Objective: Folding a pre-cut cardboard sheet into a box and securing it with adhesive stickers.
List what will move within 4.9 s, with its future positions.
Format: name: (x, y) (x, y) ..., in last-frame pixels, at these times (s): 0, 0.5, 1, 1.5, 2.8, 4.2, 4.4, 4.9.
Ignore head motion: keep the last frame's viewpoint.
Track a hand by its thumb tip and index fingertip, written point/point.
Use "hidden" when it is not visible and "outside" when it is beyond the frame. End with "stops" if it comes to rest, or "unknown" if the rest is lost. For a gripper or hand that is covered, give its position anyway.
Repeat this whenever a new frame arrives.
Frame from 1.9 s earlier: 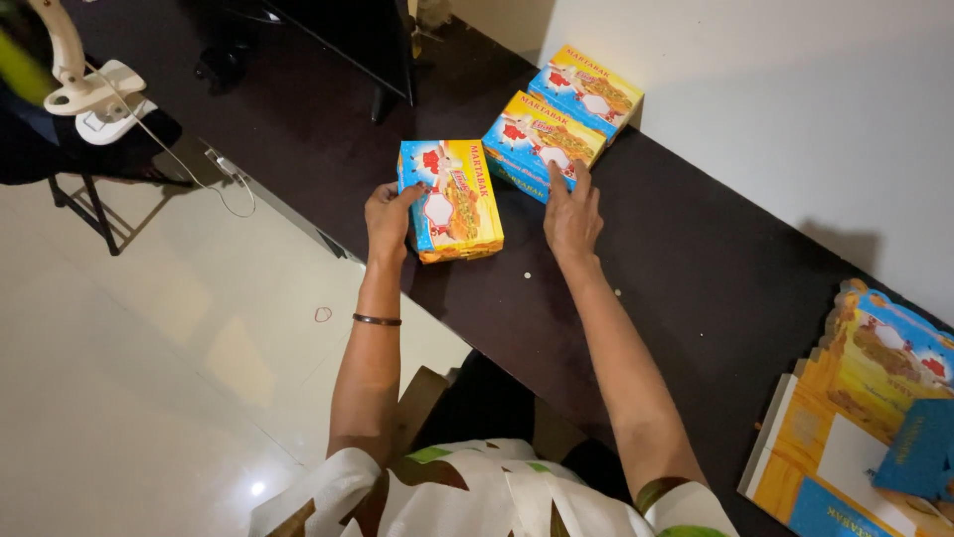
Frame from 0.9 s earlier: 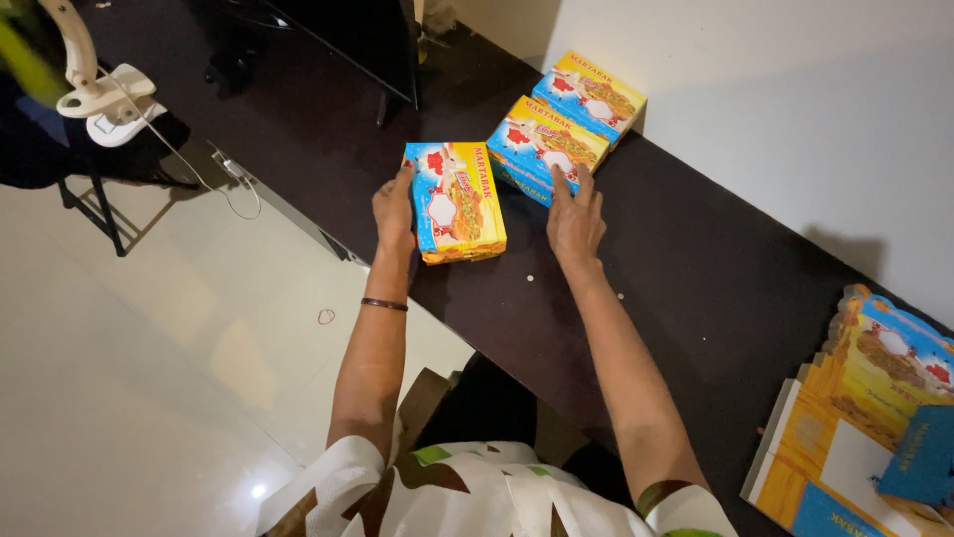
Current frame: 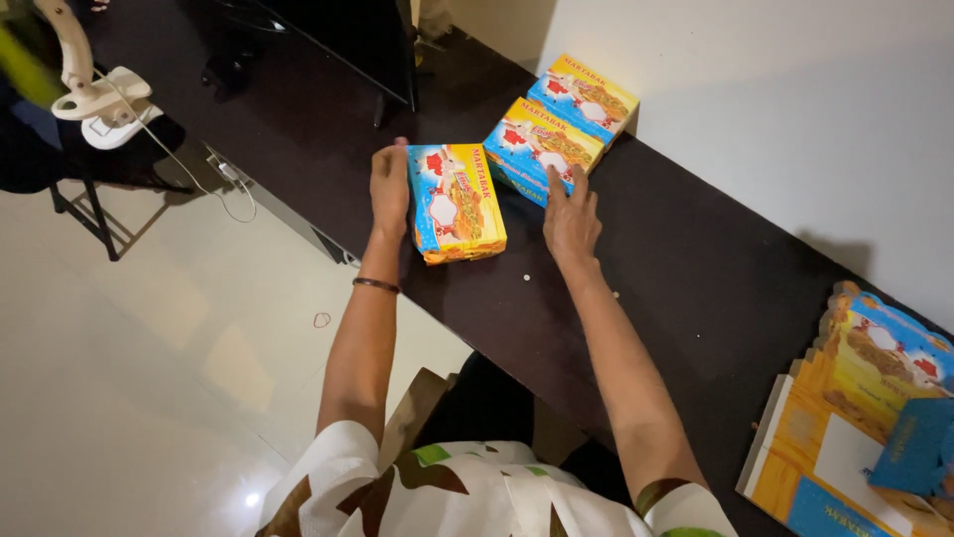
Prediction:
blue and yellow martabak box: (456, 201) (468, 213) (475, 215) (478, 230) (493, 246) (520, 257) (562, 264) (682, 209)
left hand: (407, 144)/(404, 148) (441, 161)/(430, 155) (444, 164)/(435, 172) (448, 185)/(446, 189) (469, 212)/(441, 190) (481, 232)/(466, 220) (497, 220)/(496, 216) (505, 116)/(475, 127)
right hand: (551, 200)/(550, 170) (553, 201)/(550, 171) (553, 203)/(559, 169) (557, 206)/(575, 167) (558, 215)/(563, 172) (541, 292)/(579, 269) (584, 297)/(606, 283) (731, 253)/(740, 246)

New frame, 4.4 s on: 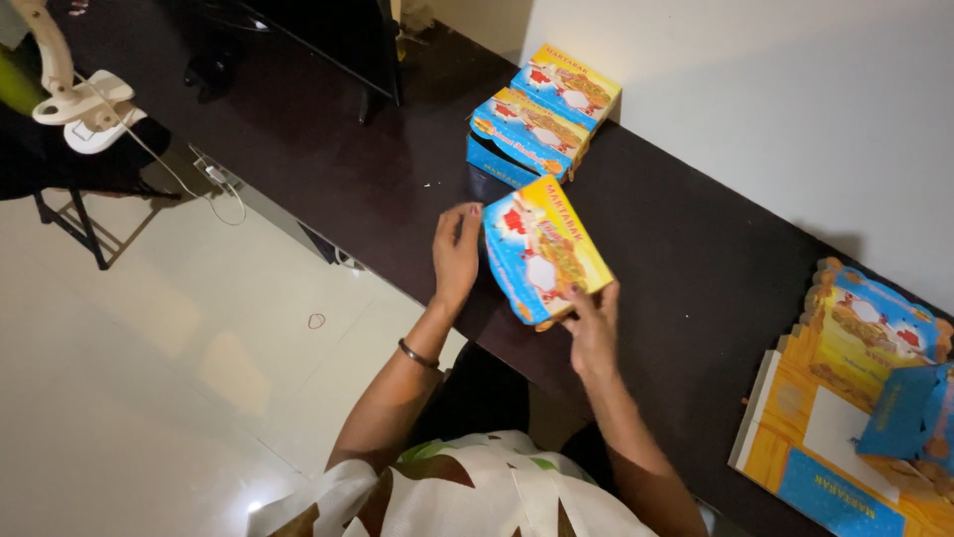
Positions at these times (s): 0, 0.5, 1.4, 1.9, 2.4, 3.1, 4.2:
blue and yellow martabak box: (546, 251) (660, 191) (621, 124) (549, 104) (545, 98) stops
blue and yellow martabak box: (526, 140) (531, 143) (520, 144) (523, 164) stops
left hand: (479, 209)/(478, 205) (483, 106)/(456, 119) (486, 128)/(465, 126) (482, 130)/(471, 123) (479, 133)/(473, 122) (490, 100)/(467, 80) (485, 143)/(481, 111)
right hand: (567, 282)/(589, 268) (708, 232)/(717, 225) (671, 142)/(686, 140) (588, 109)/(632, 97) (576, 96)/(609, 77) (589, 92)/(614, 92) (546, 184)/(563, 159)

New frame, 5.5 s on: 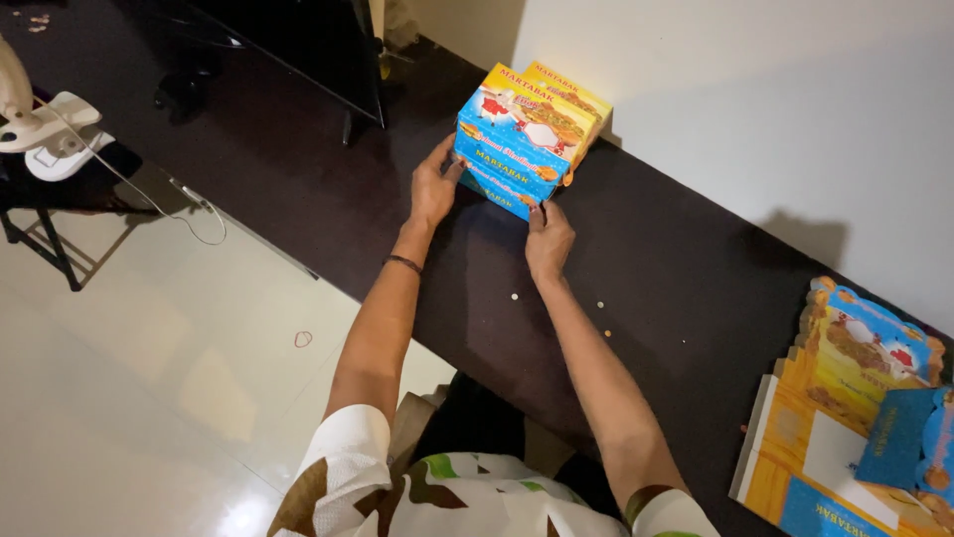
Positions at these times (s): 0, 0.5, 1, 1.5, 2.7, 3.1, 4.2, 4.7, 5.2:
martabak box with loose lid: (909, 445) (909, 445) (909, 445) (909, 445) (909, 445) (909, 445) (924, 431) (917, 426) (899, 416)
left hand: (463, 164)/(459, 134) (449, 148)/(446, 110) (490, 131)/(464, 110) (486, 128)/(460, 108) (590, 314)/(597, 305) (599, 332)/(609, 325) (601, 339)/(610, 339) stops
right hand: (535, 209)/(539, 203) (563, 206)/(580, 186) (538, 204)/(565, 174) (536, 208)/(568, 172) (736, 411)/(734, 393) (813, 455)/(818, 439) outside (937, 476)/(949, 472) (919, 462)/(950, 465)

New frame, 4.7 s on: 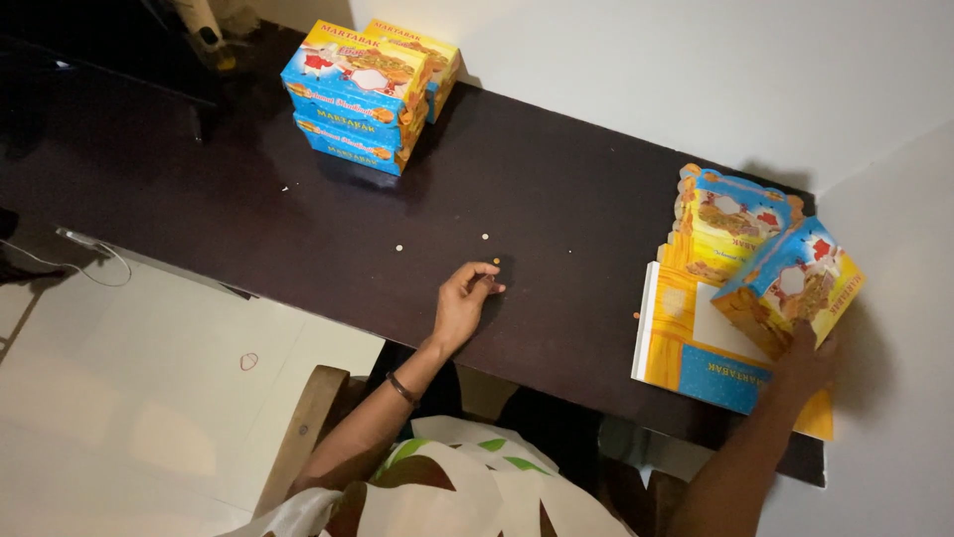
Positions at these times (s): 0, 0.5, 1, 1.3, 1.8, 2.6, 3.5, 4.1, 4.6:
martabak box with loose lid: (790, 285) (771, 280) (767, 274) (754, 268) (703, 262) (633, 258) (582, 223) (585, 229) (594, 234)
flat pre-cut cardboard sheet: (711, 304) (711, 304) (711, 304) (711, 304) (711, 304) (711, 304) (711, 304) (740, 306) (746, 305)
left hand: (489, 276)/(496, 273) (488, 276)/(497, 274) (488, 276)/(496, 274) (487, 277)/(496, 275) (513, 277)/(516, 267) (619, 263)/(595, 249) (565, 232)/(539, 222) (564, 235)/(539, 226) (572, 238)/(547, 230)
right hand: (804, 321)/(819, 316) (785, 312)/(813, 309) (768, 303)/(792, 292) (750, 299)/(783, 290) (719, 299)/(760, 276) (651, 302)/(681, 270) (641, 315)/(690, 284) (651, 305)/(681, 287) (718, 307)/(711, 310)

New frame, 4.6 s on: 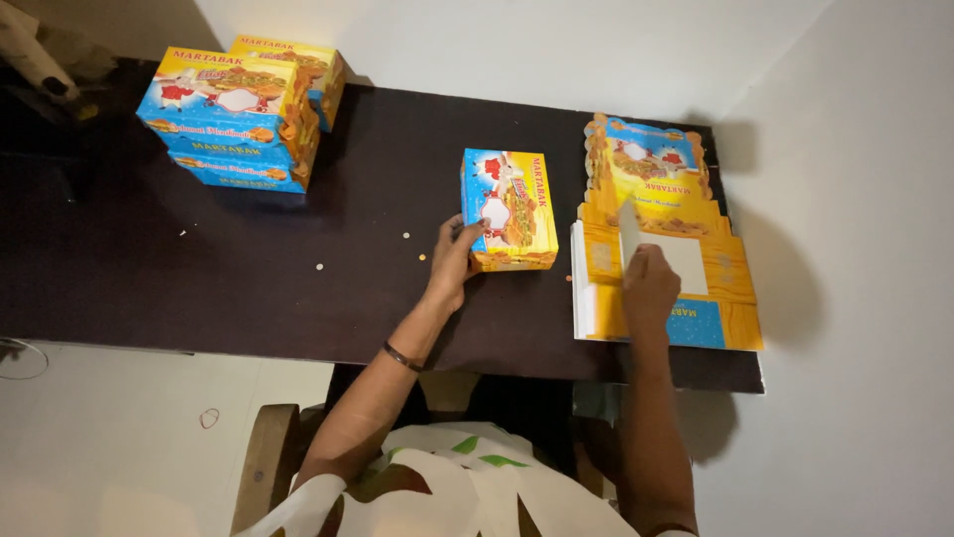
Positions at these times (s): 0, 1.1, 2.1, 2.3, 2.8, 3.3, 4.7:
martabak box with loose lid: (508, 209) (670, 247) (686, 260) stops
flat pre-cut cardboard sheet: (665, 245) hidden hidden hidden hidden (444, 284) hidden
flat pre-cut cardboard sheet: hidden hidden (559, 163) (496, 224) (463, 254) (461, 254) (474, 229)
left hand: (486, 218)/(466, 215) (658, 248)/(626, 224) (458, 218)/(497, 216) (364, 229)/(418, 222) (394, 276)/(392, 263) (388, 285)/(374, 264) (378, 269)/(371, 244)

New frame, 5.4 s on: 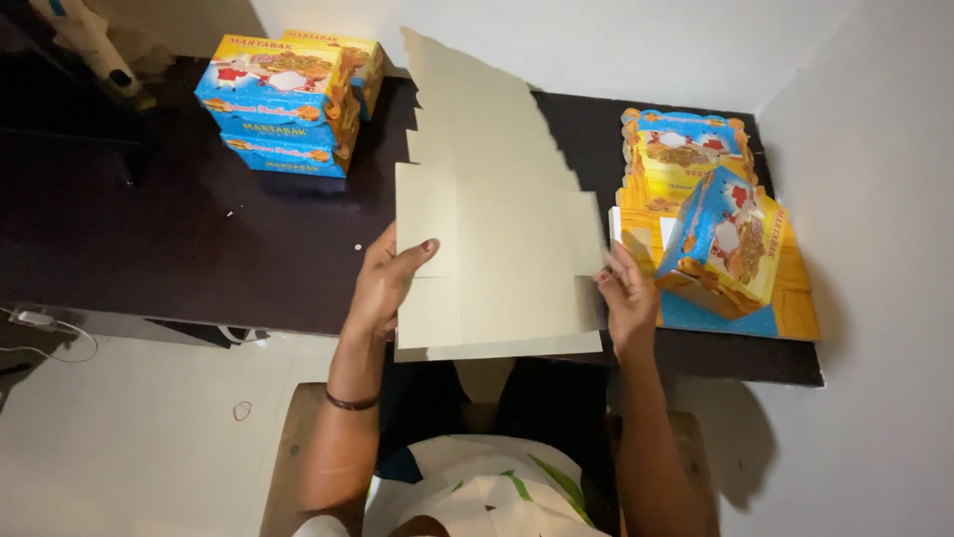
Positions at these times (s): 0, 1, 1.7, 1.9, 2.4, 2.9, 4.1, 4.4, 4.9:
martabak box with loose lid: (721, 242) (721, 242) (731, 242) (727, 241) (764, 235) (892, 233) (737, 241) stops
flat pre-cut cardboard sheet: (514, 348) (514, 348) (514, 348) (514, 348) (514, 348) (514, 348) (514, 348) (514, 348) (490, 246)
flat pre-cut cardboard sheet: (492, 216) (601, 167) (512, 171) (522, 161) (565, 159) (718, 201) (670, 247) stops
left hand: (434, 240)/(432, 211) (522, 210)/(496, 186) (447, 157)/(407, 112) (452, 148)/(415, 102) (507, 132)/(474, 80) (653, 198)/(638, 147) (552, 252)/(557, 211) (421, 267)/(410, 234) (379, 277)/(378, 260)
right hand: (601, 277)/(619, 244) (683, 263)/(701, 249) (705, 282)/(778, 247) (688, 295)/(749, 246) (770, 291)/(803, 277) (872, 320)/(900, 336) (751, 318)/(774, 265) (665, 292)/(687, 256) (582, 295)/(597, 258)

